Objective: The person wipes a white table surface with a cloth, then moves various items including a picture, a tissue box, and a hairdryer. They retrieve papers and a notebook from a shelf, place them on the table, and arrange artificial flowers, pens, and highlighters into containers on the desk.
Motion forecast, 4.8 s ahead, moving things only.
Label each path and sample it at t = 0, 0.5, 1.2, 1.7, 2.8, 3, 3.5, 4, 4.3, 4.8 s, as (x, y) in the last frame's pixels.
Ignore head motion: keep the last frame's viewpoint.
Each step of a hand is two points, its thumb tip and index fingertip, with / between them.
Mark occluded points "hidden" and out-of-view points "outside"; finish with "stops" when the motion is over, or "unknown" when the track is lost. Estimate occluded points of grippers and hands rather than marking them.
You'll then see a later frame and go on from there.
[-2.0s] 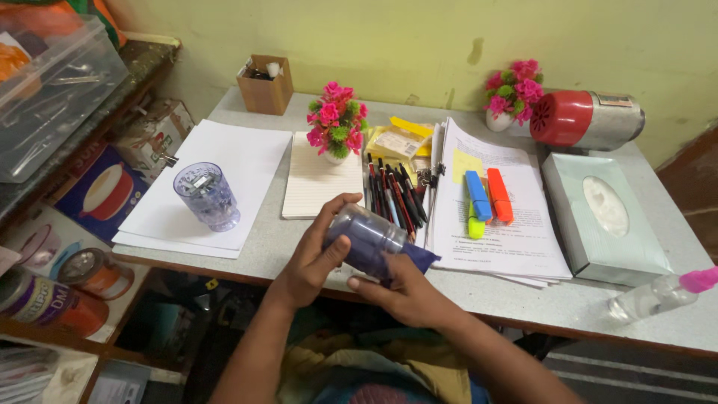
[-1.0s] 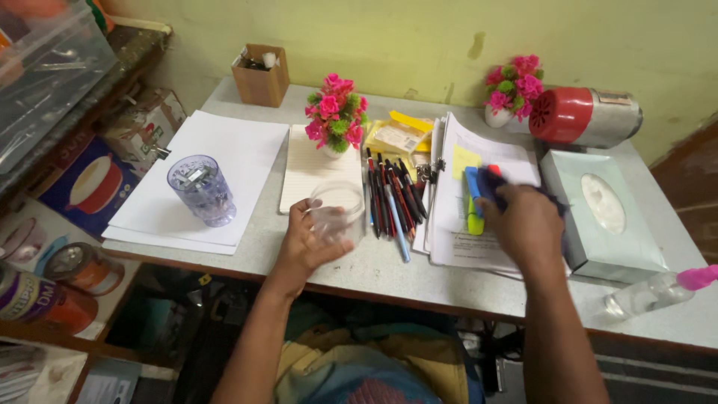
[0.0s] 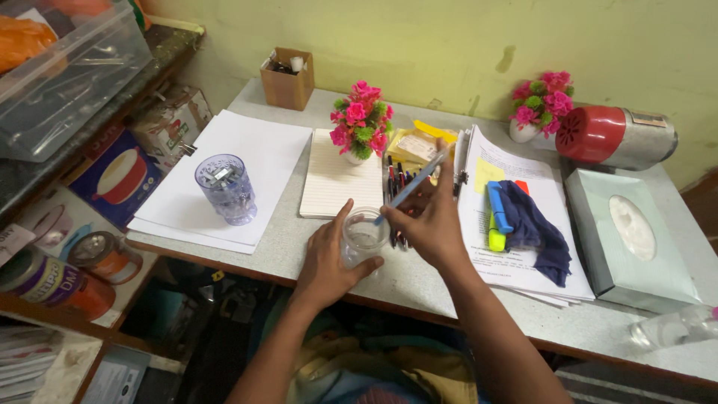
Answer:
light blue pen: (412, 185) (370, 225) (367, 227) (369, 227) (370, 221) stops
red pencil with black end: hidden (405, 217) (420, 220) hidden (326, 204) (343, 218) stops
left hand: (383, 264)/(348, 200) (381, 263)/(345, 200) (379, 261)/(345, 201) (377, 256)/(341, 198) (341, 209)/(343, 194) (353, 221)/(343, 191) (382, 259)/(345, 190) (378, 253)/(359, 200) (378, 253)/(359, 209) (378, 254)/(358, 209)
right hand: (386, 211)/(444, 144) (413, 177)/(410, 174) (432, 205)/(422, 192) (455, 194)/(437, 184) (410, 231)/(422, 229) (413, 230)/(422, 234) (390, 217)/(398, 215) (420, 215)/(416, 200) (398, 229)/(416, 233) (402, 231)/(412, 229)

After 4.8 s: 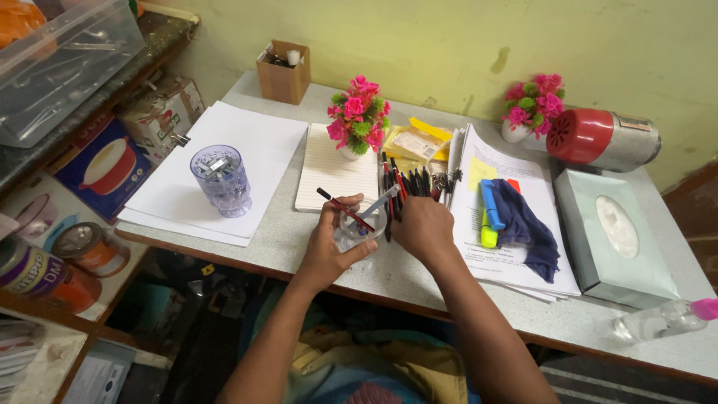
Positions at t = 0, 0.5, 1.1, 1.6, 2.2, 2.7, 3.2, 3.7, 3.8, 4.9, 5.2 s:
light blue pen: (375, 206) (376, 205) (381, 208) (379, 209) (377, 212) (381, 208) (383, 208) (383, 207) (384, 206) (363, 198) (363, 196)
black pen with blue tip: hidden (406, 194) (387, 145) (373, 194) (350, 200) (348, 215) (348, 215) (349, 216) (350, 216) hidden hidden
black pen with blue tip: hidden hidden hidden hidden hidden hidden hidden (397, 159) (412, 149) (379, 205) (378, 204)
left hand: (375, 246)/(356, 202) (375, 246)/(352, 196) stops
right hand: (398, 225)/(408, 224) (403, 215)/(414, 220) (381, 171)/(382, 166) (373, 184)/(375, 174) (357, 188)/(345, 175) (378, 162)/(377, 158) (385, 187)/(400, 180) (385, 175)/(407, 154) (406, 162)/(427, 133) (406, 173)/(403, 151) (406, 206)/(416, 206)

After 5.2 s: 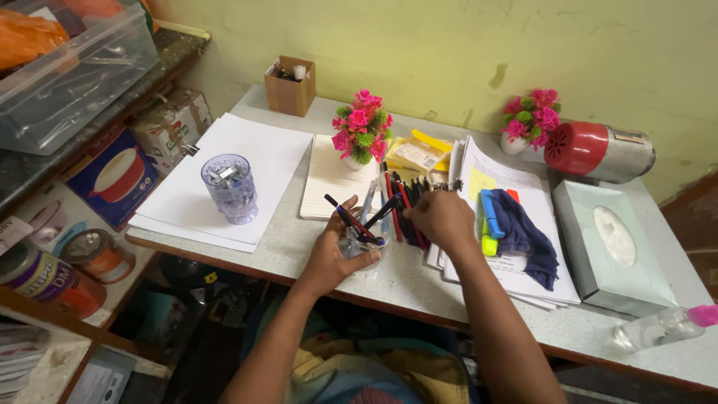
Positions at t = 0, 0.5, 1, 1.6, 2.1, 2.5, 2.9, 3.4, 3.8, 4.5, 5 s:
red pencil with black end: hidden hidden (415, 150) (381, 189) (361, 208) (369, 221) (369, 221) (367, 221) hidden hidden hidden
dark blue pen: hidden hidden hidden hidden hidden hidden hidden (386, 168) (342, 162) (357, 210) (357, 209)
right hand: (408, 214)/(418, 214) (407, 222)/(414, 220) (435, 181)/(442, 160) (368, 214)/(367, 187) (364, 250)/(354, 233) (398, 227)/(394, 213) (422, 207)/(431, 194) (405, 182)/(401, 150) (351, 197)/(341, 127) (391, 174)/(386, 159) (408, 214)/(422, 198)

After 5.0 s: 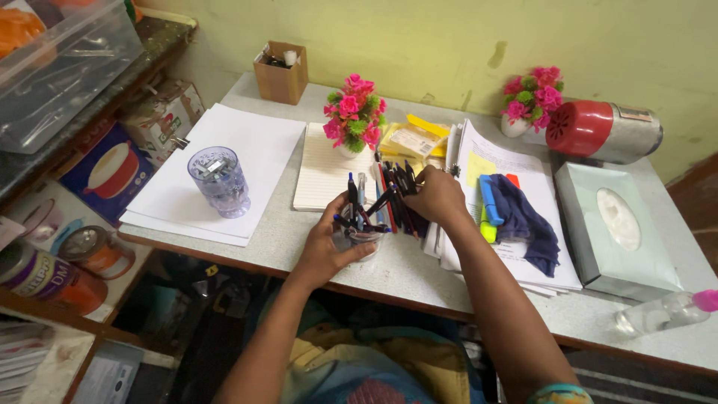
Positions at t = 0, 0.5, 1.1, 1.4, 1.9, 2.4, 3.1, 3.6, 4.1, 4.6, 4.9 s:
black pen with blue tip: (413, 183) (413, 182) (385, 197) (387, 217) (384, 221) (381, 222) (381, 223) (380, 223) hidden hidden hidden
black pen with blue tip: hidden hidden hidden hidden (401, 188) (410, 152) (380, 195) (378, 197) hidden hidden hidden
dark purple pen: hidden hidden hidden hidden hidden hidden hidden (415, 173) (354, 199) (339, 212) (338, 211)
right hand: (406, 201)/(420, 184) (420, 199)/(424, 177) (389, 204)/(394, 160) (419, 181)/(420, 177) (407, 205)/(415, 185) (400, 172)/(438, 105) (410, 171)/(413, 171) (414, 187)/(416, 173) (363, 193)/(362, 176) (377, 172)/(370, 163) (408, 179)/(410, 179)

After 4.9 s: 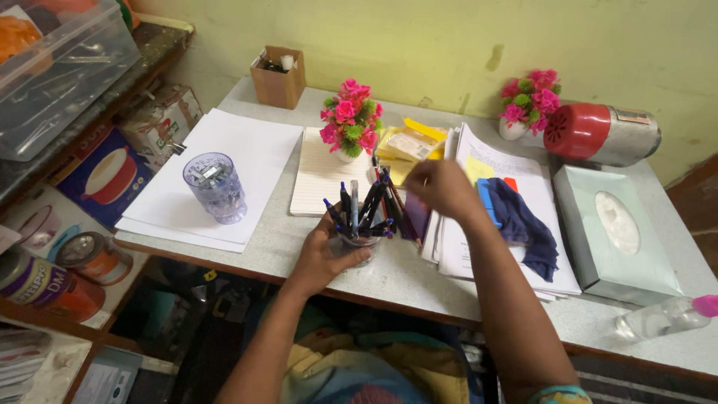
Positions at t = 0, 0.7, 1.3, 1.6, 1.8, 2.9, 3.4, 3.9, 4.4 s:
black pen with blue tip: hidden (427, 142) (376, 205) (375, 206) (374, 207) hidden hidden hidden hidden
black pen with blue tip: hidden hidden hidden hidden hidden (372, 205) (381, 219) hidden hidden
long red pencil: hidden (382, 189) (382, 189) (382, 189) (382, 189) (382, 189) (382, 189) (380, 186) (430, 157)
left hand: (368, 254)/(355, 209) (368, 254)/(349, 202) (371, 254)/(350, 202) (371, 255)/(352, 204) (371, 255)/(354, 206) (370, 254)/(351, 207) (373, 253)/(345, 199) (378, 242)/(356, 194) (373, 244)/(354, 208)
right hand: (405, 183)/(407, 184) (419, 177)/(420, 176) (393, 184)/(389, 171) (410, 185)/(407, 180) (389, 210)/(393, 203) (370, 227)/(364, 196) (400, 213)/(396, 202) (390, 222)/(393, 200) (422, 182)/(420, 170)

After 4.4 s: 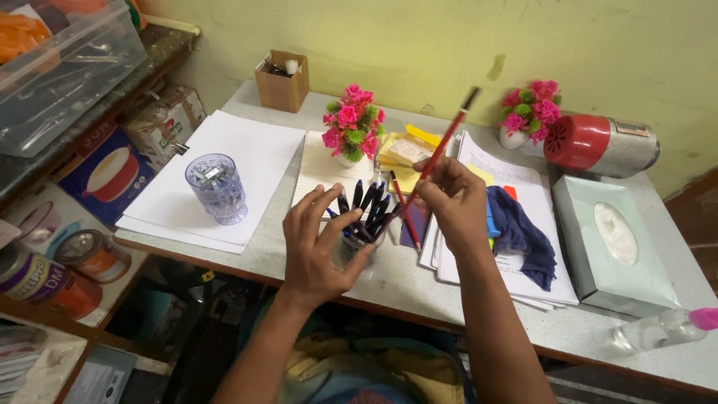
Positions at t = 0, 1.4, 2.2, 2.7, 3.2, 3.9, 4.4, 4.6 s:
long red pencil: (432, 160) (362, 169) (355, 187) (357, 184) (353, 185) (341, 184) (345, 183) (347, 182)
long red pencil: (405, 211) (405, 211) (402, 192) (410, 162) (381, 190) (369, 186) stops
translucent white pen: hidden hidden hidden hidden hidden (440, 159) (377, 194) (372, 200)
left hand: (372, 245)/(354, 208) (380, 254)/(326, 190) (378, 254)/(329, 194) (377, 252)/(330, 193) (378, 251)/(338, 194) (370, 242)/(341, 211) (373, 243)/(341, 208) (372, 241)/(338, 201)
right hand: (422, 185)/(421, 172) (359, 149)/(365, 106) (404, 201)/(409, 180) (401, 175)/(452, 107) (401, 175)/(412, 137) (420, 182)/(469, 135) (376, 202)/(378, 166) (386, 204)/(381, 184)

